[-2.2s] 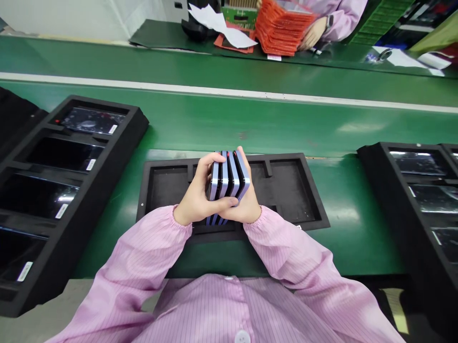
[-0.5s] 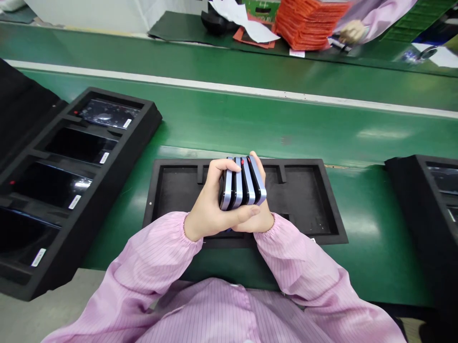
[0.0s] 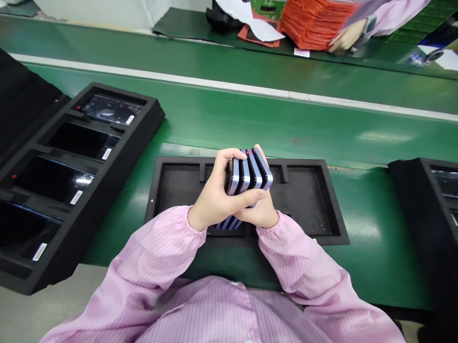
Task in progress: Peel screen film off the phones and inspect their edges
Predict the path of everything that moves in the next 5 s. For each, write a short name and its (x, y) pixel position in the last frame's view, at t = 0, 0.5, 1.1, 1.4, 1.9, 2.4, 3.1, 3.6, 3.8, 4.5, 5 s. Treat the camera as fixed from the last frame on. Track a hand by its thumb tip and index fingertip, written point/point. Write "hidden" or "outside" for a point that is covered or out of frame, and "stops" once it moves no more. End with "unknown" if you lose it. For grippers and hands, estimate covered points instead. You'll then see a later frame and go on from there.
stack of light blue phones: (248, 177) (247, 181) (246, 185) (244, 188) (238, 180) (234, 177) (236, 178) (237, 184) (236, 182) (236, 177) (233, 182)
left hand: (267, 197)/(245, 161) (255, 192)/(241, 166) (225, 166)/(239, 168) (223, 176)/(237, 175) (216, 154)/(232, 161) (241, 181)/(228, 161) (254, 208)/(229, 166) (248, 210)/(230, 172) (239, 191)/(228, 168) (249, 206)/(229, 166) (246, 213)/(226, 172)
right hand: (222, 214)/(256, 144) (221, 216)/(255, 148) (220, 220)/(252, 149) (220, 223)/(254, 156) (214, 217)/(248, 147) (209, 215)/(246, 143) (212, 224)/(246, 147) (208, 224)/(247, 153) (211, 218)/(248, 149) (212, 223)/(249, 148) (213, 235)/(243, 149)

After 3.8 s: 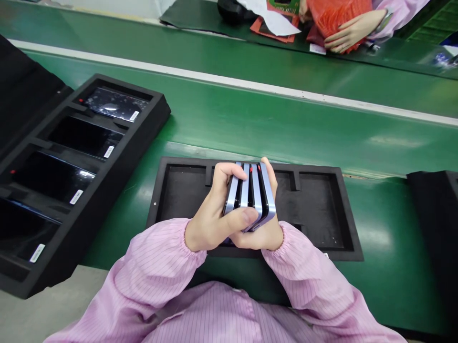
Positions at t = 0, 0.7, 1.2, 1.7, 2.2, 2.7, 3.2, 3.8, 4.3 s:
stack of light blue phones: (250, 195) (250, 189) (246, 195) (248, 187) (245, 197) (244, 196) (239, 195) (249, 206) (247, 206)
left hand: (257, 211)/(243, 180) (266, 226)/(244, 177) (262, 233)/(241, 185) (269, 223)/(241, 170) (269, 232)/(238, 186) (266, 237)/(237, 187) (265, 245)/(234, 182) (277, 258)/(246, 196) (270, 254)/(242, 198)
right hand: (219, 231)/(264, 158) (221, 238)/(264, 157) (222, 254)/(258, 157) (224, 238)/(257, 147) (243, 247)/(268, 171) (241, 251)/(232, 218) (235, 241)/(225, 221) (238, 226)/(229, 194) (245, 231)/(227, 195)

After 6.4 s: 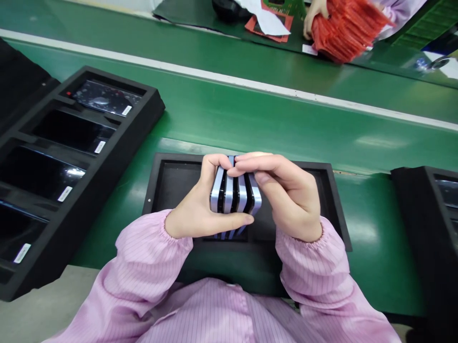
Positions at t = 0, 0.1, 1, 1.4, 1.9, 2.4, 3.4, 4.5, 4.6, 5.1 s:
stack of light blue phones: (235, 191) (230, 188) (227, 188) (221, 188) (215, 185) (220, 195) (234, 188) (238, 192) (239, 194) (242, 190)
left hand: (255, 223)/(233, 173) (251, 221)/(230, 170) (248, 215)/(226, 168) (240, 222)/(224, 168) (235, 220)/(219, 165) (235, 232)/(224, 177) (256, 220)/(230, 169) (262, 231)/(231, 175) (263, 235)/(231, 177) (268, 232)/(236, 174)
right hand: (256, 174)/(234, 169) (253, 173)/(232, 167) (237, 212)/(225, 176) (229, 220)/(220, 175) (221, 218)/(213, 171) (223, 229)/(217, 192) (237, 211)/(231, 179) (220, 211)/(234, 193) (221, 214)/(235, 196) (232, 198)/(239, 194)

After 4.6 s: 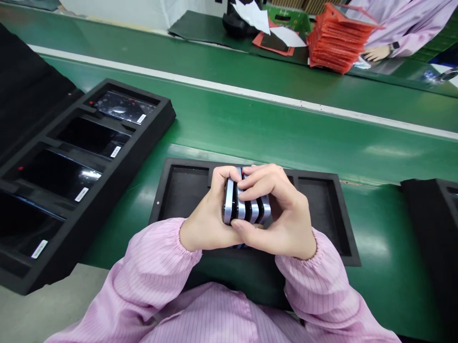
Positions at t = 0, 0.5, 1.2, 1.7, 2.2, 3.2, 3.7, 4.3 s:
stack of light blue phones: (246, 201) (249, 197) (248, 205) (248, 198) (241, 195) (238, 203) (234, 199) (233, 201)
left hand: (269, 242)/(239, 185) (273, 240)/(244, 183) (272, 252)/(240, 194) (268, 228)/(246, 183) (259, 225)/(242, 177) (252, 239)/(240, 184) (248, 238)/(237, 180) (248, 239)/(236, 183)
right hand: (229, 220)/(243, 203) (239, 205)/(247, 202) (239, 229)/(245, 213) (244, 194)/(249, 204) (262, 185)/(237, 191) (259, 190)/(237, 197) (254, 190)/(233, 194) (256, 197)/(242, 185)

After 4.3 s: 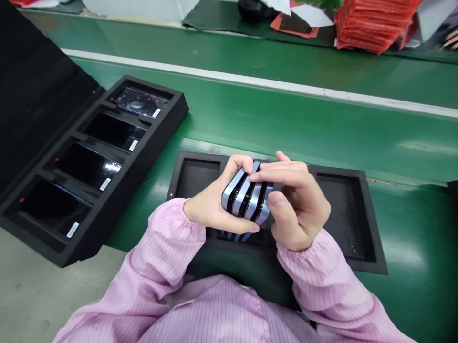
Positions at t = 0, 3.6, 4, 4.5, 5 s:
stack of light blue phones: (246, 195) hidden hidden hidden (271, 216)
right hand: (272, 192)/(257, 179) outside outside outside outside

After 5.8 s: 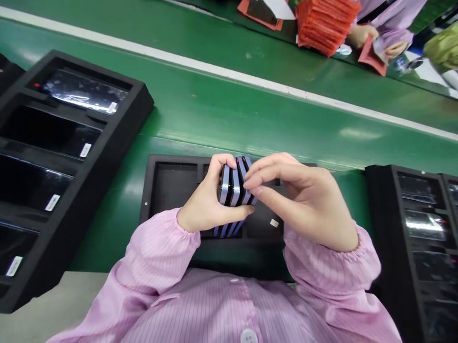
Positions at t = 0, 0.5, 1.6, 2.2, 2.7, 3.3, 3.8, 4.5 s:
stack of light blue phones: (238, 187) (239, 187) (242, 190) (236, 187) (236, 194) (231, 185) (231, 190) (239, 197)
left hand: (252, 210)/(232, 170) (252, 214)/(236, 178) (251, 217)/(240, 181) (252, 204)/(236, 161) (255, 225)/(239, 183) (253, 209)/(232, 168) (250, 217)/(233, 175) (257, 226)/(242, 189)
right hand: (252, 183)/(243, 192) (248, 196)/(240, 206) (248, 196)/(239, 198) (240, 159)/(226, 157) (252, 183)/(233, 178) (250, 164)/(226, 156) (249, 177)/(228, 186) (256, 214)/(237, 217)

